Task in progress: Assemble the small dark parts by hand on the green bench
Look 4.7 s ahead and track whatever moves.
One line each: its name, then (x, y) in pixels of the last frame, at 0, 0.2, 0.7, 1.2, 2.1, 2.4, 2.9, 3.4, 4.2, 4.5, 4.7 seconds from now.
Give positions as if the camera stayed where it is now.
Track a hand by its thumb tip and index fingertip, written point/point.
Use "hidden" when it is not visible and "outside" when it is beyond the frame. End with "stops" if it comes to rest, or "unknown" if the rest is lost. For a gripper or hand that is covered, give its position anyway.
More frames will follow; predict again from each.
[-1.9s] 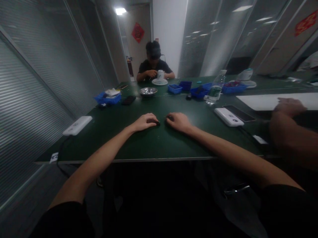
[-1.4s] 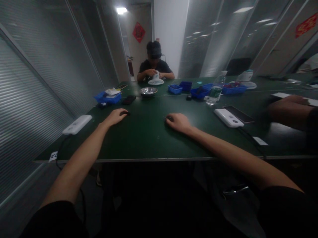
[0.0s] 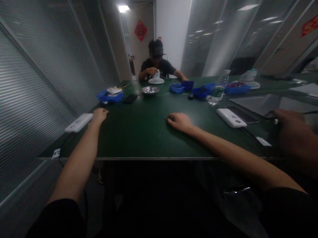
small black plastic part: hidden hidden hidden hidden hidden (128, 113) (153, 124) (157, 126) stops
small dark screwdriver: (170, 118) (170, 118) (170, 118) (169, 118) (169, 118) (169, 118) (162, 123) (163, 123) (164, 125) (165, 121) (164, 125)
right hand: (168, 120)/(168, 118) (168, 120)/(168, 118) (168, 120)/(168, 118) (168, 121)/(168, 119) (168, 120)/(168, 119) (167, 121)/(167, 119) (164, 128)/(161, 124) stops

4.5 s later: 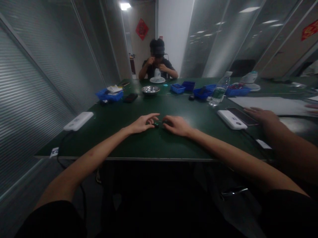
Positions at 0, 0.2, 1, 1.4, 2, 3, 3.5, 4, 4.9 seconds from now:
small black plastic part: (156, 126) (156, 126) (153, 126) (153, 126) (153, 124) (117, 112) hidden hidden hidden
left hand: (154, 127)/(160, 115) (154, 127)/(160, 115) (153, 127)/(159, 117) (152, 127)/(159, 116) (153, 126)/(159, 122) (118, 113)/(119, 111) (115, 113)/(114, 112) stops

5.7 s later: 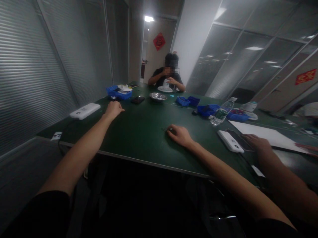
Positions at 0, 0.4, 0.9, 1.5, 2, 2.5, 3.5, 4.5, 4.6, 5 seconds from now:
small black plastic part: hidden (125, 111) (149, 123) (156, 129) (156, 129) (157, 130) (160, 131) (145, 119) (136, 113) (123, 109)
left hand: (124, 111)/(122, 111) (125, 111)/(125, 110) (147, 124)/(151, 121) (154, 129)/(155, 128) (154, 129)/(155, 128) (156, 131)/(156, 130) (158, 133)/(158, 131) (143, 120)/(144, 117) (134, 115)/(133, 113) (120, 111)/(120, 109)

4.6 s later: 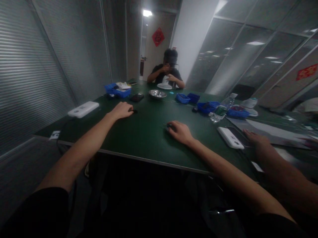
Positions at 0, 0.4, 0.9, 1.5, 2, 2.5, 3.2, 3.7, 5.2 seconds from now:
small black plastic part: (135, 111) (122, 107) (121, 108) (122, 107) (122, 107) (126, 108) (155, 127) (156, 128) (158, 130)
left hand: (133, 113)/(132, 111) (119, 109)/(118, 107) (117, 108)/(115, 107) (122, 105)/(122, 105) (122, 107)/(121, 106) (127, 108)/(126, 108) (154, 129)/(155, 127) (154, 129)/(156, 128) (157, 131)/(161, 127)

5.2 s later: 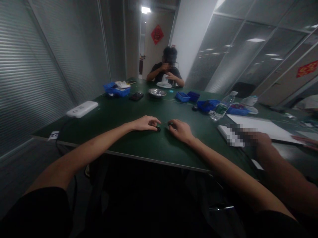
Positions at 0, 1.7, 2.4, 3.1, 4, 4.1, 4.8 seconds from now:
small black plastic part: (158, 130) (117, 105) (117, 105) (117, 105) (122, 106) (128, 108) (156, 126)
left hand: (157, 130)/(161, 126) (116, 106)/(112, 105) (117, 104)/(116, 104) (117, 105)/(116, 104) (122, 106)/(122, 106) (129, 108)/(128, 108) (155, 127)/(157, 126)

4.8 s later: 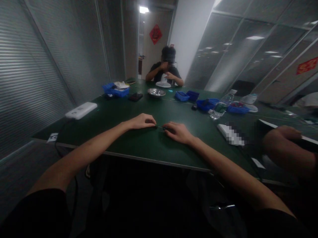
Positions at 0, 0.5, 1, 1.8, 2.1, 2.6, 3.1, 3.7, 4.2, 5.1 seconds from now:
small black plastic part: (155, 126) (156, 126) (159, 129) (159, 129) (156, 127) (158, 129) (159, 128) (154, 127) (133, 112) hidden
left hand: (155, 127)/(156, 126) (155, 127)/(157, 126) (157, 129)/(159, 128) (157, 129)/(160, 128) (155, 128)/(156, 126) (157, 130)/(160, 129) (157, 129)/(161, 126) (155, 129)/(161, 127) (133, 114)/(136, 111) (117, 111)/(112, 108)

